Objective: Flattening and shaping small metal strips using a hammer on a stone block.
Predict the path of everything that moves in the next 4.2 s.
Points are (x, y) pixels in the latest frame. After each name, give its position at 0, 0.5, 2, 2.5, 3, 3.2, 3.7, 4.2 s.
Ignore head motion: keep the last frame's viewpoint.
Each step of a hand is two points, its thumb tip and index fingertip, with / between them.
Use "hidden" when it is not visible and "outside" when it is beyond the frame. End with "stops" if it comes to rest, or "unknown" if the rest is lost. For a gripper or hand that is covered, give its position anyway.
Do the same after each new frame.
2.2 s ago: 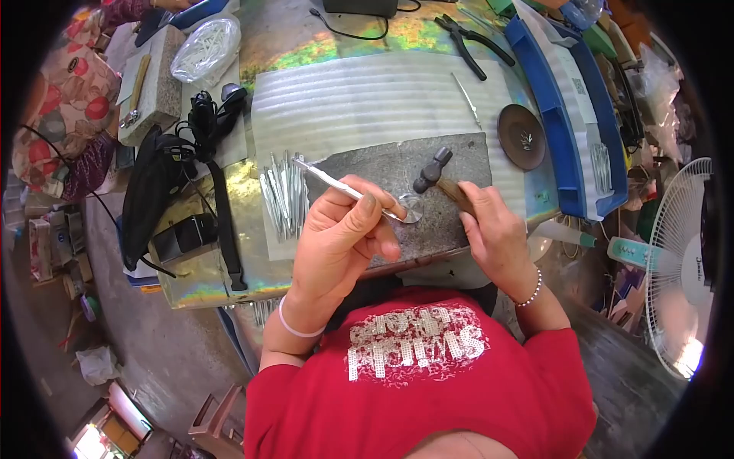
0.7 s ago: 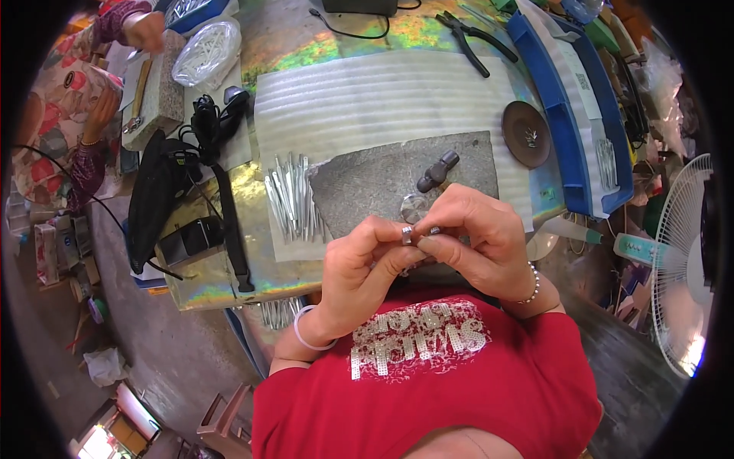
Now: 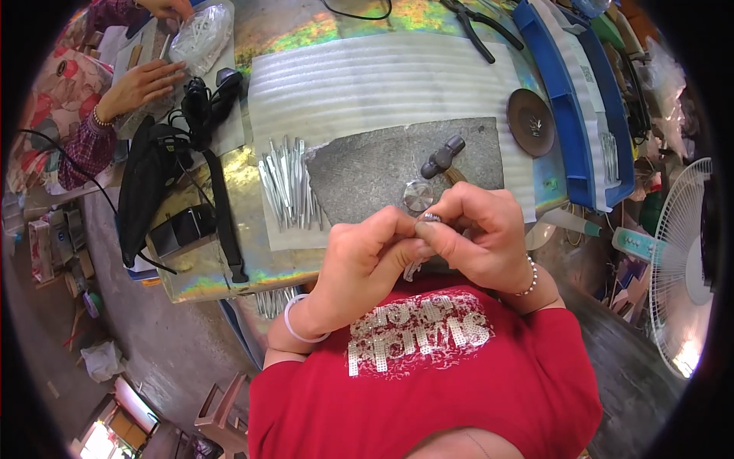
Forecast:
slim silver metal strip: (413, 250) (409, 263) (355, 214) (419, 208) (428, 247) (421, 246) (414, 237) (364, 265)
slim silver metal strip with pointed tip: (425, 226) (420, 235) (501, 82) (474, 81) stops
left hand: (422, 244)/(415, 235) (420, 243)/(411, 240) (351, 209)/(348, 191) (382, 208)/(375, 210) (428, 266)/(423, 253) (424, 264)/(420, 254) (416, 253)/(416, 242) (373, 238)/(391, 219)
right hand: (427, 230)/(437, 227) (423, 222)/(426, 222) (494, 35)/(491, 43) (455, 220)/(439, 193) (421, 224)/(418, 228) (410, 221)/(410, 227) (418, 201)/(410, 186) (393, 243)/(388, 223)

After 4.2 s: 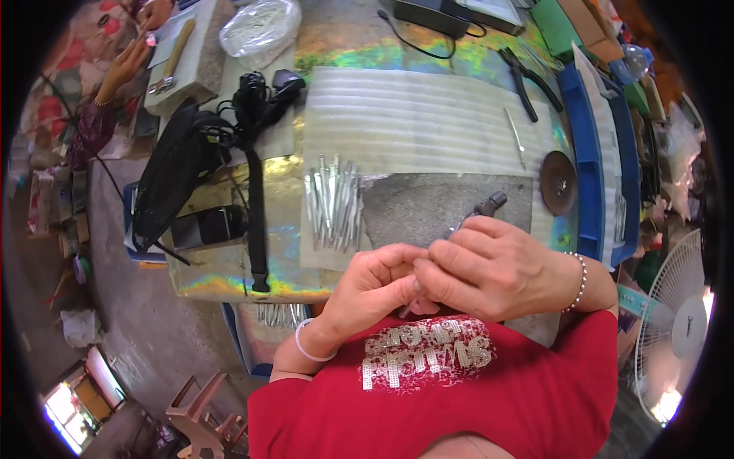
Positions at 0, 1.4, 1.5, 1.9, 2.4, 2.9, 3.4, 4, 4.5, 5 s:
ball-peen hammer with wooden handle: (489, 208) (520, 238) (532, 247) (583, 208) (562, 173) (584, 174) (552, 180) (510, 149) (582, 231) (526, 250)
slim silver metal strip: (411, 301) (432, 97) (420, 98) (395, 101) (392, 95) (403, 98) stops
slim silver metal strip: hidden hidden hidden hidden hidden (381, 231) (370, 240) (368, 236) (407, 259) (409, 265)
left hand: (419, 276)/(434, 260) (376, 106)/(384, 91) (418, 90)/(389, 75) (395, 88)/(383, 67) (383, 96)/(376, 70) (394, 232)/(410, 214) (385, 239)/(392, 225) (384, 239)/(394, 229) (406, 267)/(408, 253) (420, 262)/(421, 250)
right hand: (441, 283)/(441, 266) (509, 252)/(518, 226) (521, 249)/(527, 234) (571, 208)/(573, 205) (555, 183)/(560, 183) (571, 179)/(573, 182) (540, 184)/(539, 180) (513, 162)/(517, 156) (565, 246)/(560, 243) (497, 267)/(500, 260)

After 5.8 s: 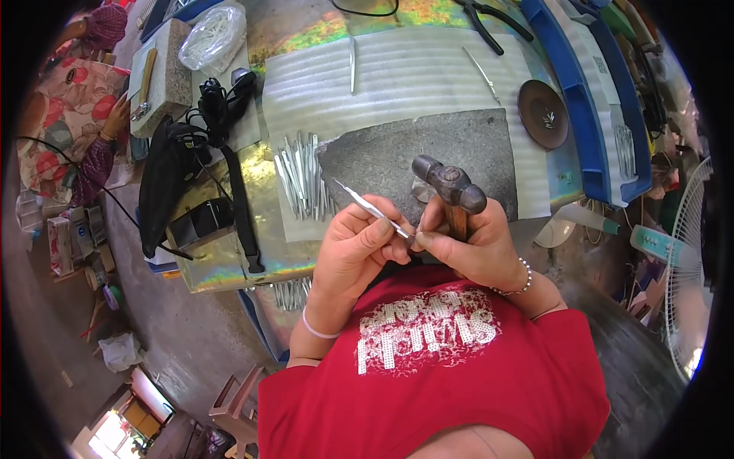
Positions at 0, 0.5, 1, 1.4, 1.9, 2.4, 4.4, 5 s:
ball-peen hammer with wooden handle: (455, 213) (455, 215) (452, 206) (469, 191) (459, 183) (487, 181) (504, 265) (500, 267)
slim silver metal strip: (374, 211) (378, 207) (359, 213) (354, 208) (362, 195) (379, 194) (433, 203) (433, 200)
left hand: (378, 219)/(392, 212) (381, 217)/(394, 209) (390, 223)/(394, 214) (366, 216)/(373, 208) (394, 204)/(394, 195) (406, 193)/(411, 191) (426, 210)/(428, 198) (421, 202)/(430, 198)
right hand: (425, 241)/(427, 224) (429, 242)/(426, 230) (428, 235)/(427, 222) (442, 214)/(446, 184) (448, 192)/(449, 160) (467, 198)/(462, 172) (518, 278)/(514, 227) (526, 285)/(520, 238)

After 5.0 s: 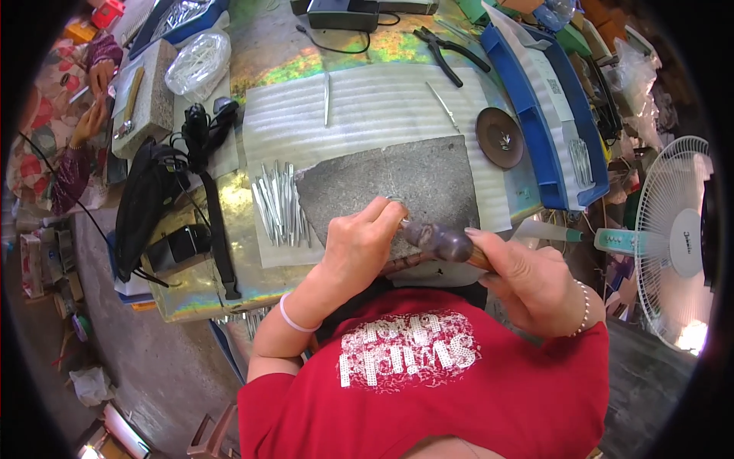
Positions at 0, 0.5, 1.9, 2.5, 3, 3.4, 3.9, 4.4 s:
ball-peen hammer with wooden handle: (473, 254) (473, 259) (427, 191) (421, 188) stops
slim silver metal strip with pointed tip: (443, 106) (443, 106) (443, 106) (438, 168) (428, 242) (415, 235) (413, 234) (415, 248)
slim silver metal strip: (403, 223) (406, 221) (331, 197) (334, 212) (393, 232) (402, 252) (400, 260) (408, 256)
left hand: (392, 226)/(400, 221) (395, 228)/(402, 220) (351, 205)/(365, 204) (358, 233)/(355, 207) (396, 239)/(397, 213) (401, 253)/(401, 241) (408, 254)/(401, 251) (417, 235)/(410, 237)
right hand: (495, 285)/(485, 240) (506, 307)/(507, 269) (450, 220)/(444, 185) (442, 93)/(443, 87) (432, 236)/(427, 225) (413, 245)/(417, 230) (410, 236)/(420, 232) (408, 196)/(416, 208)

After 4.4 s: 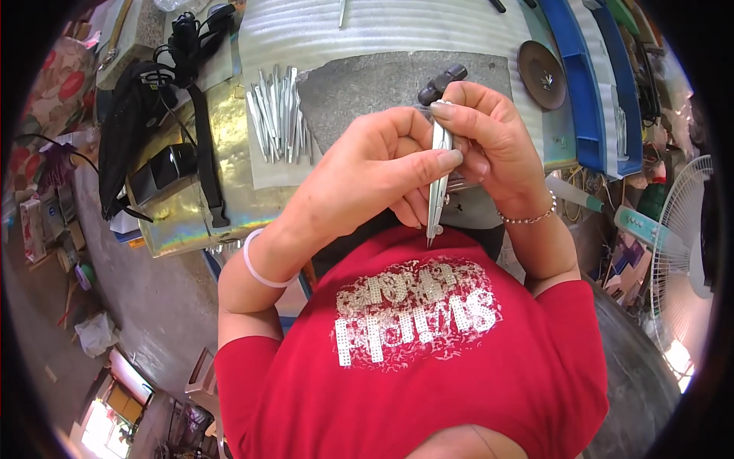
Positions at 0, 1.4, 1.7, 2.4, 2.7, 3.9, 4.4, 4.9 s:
ball-peen hammer with wooden handle: (445, 90) hidden hidden hidden hidden (464, 113) (522, 144) (569, 81)
slim silver metal strip with pointed tip: (445, 172) (485, 29) stops
slim silver metal strip: (436, 181) (401, 139) (452, 183) (431, 174) (339, 87) outside stops
slim silver metal strip: hidden hidden hidden hidden hidden (254, 106) (288, 126) (349, 165)
left hand: (452, 154)/(440, 157) (380, 132)/(369, 137) (453, 193)/(446, 174) (424, 175)/(424, 163) (299, 60)/(317, 54) (251, 116)/(243, 89) (229, 126)/(216, 93) (358, 153)/(365, 136)
right hand: (444, 104)/(452, 121) (472, 129)/(453, 85) (472, 155)/(465, 156) (444, 131)/(440, 133) (430, 165)/(422, 103) (486, 153)/(482, 113) (508, 153)/(508, 143) (568, 90)/(568, 88)

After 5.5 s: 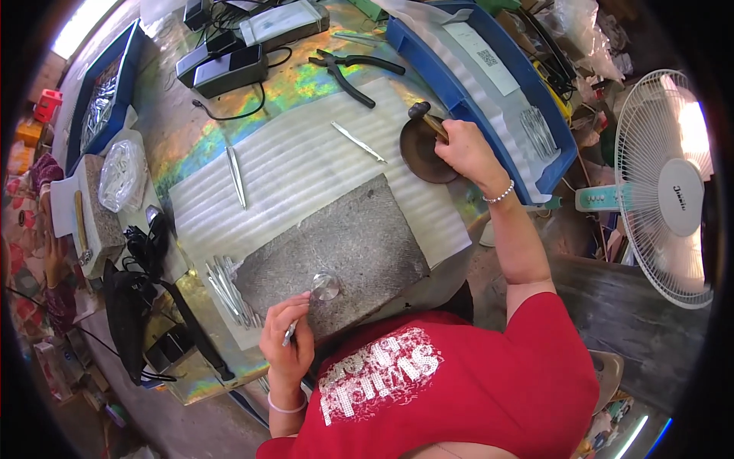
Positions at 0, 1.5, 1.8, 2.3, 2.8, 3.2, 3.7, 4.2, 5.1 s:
ball-peen hammer with wooden handle: (437, 126) (377, 291) (363, 298) (359, 297) (338, 276) (370, 250) (370, 254) (357, 340) (400, 333)
slim silver metal strip: (291, 330) (300, 306) (294, 313) (290, 322) (273, 311) (290, 301) (290, 303) (337, 305) (343, 297)
left hand: (300, 313)/(302, 308) (310, 313)/(317, 303) (303, 324)/(312, 312) (317, 327)/(315, 318) (303, 310)/(299, 303) (313, 294)/(315, 290) (314, 297)/(314, 293) (341, 312)/(330, 288) (329, 296)/(335, 291)
right hand: (441, 139)/(447, 137) (365, 325)/(356, 314) (355, 329)/(346, 320) (352, 324)/(349, 314) (342, 292)/(328, 262) (373, 271)/(360, 246) (373, 276)/(360, 251) (349, 349)/(338, 334) (420, 346)/(381, 326)

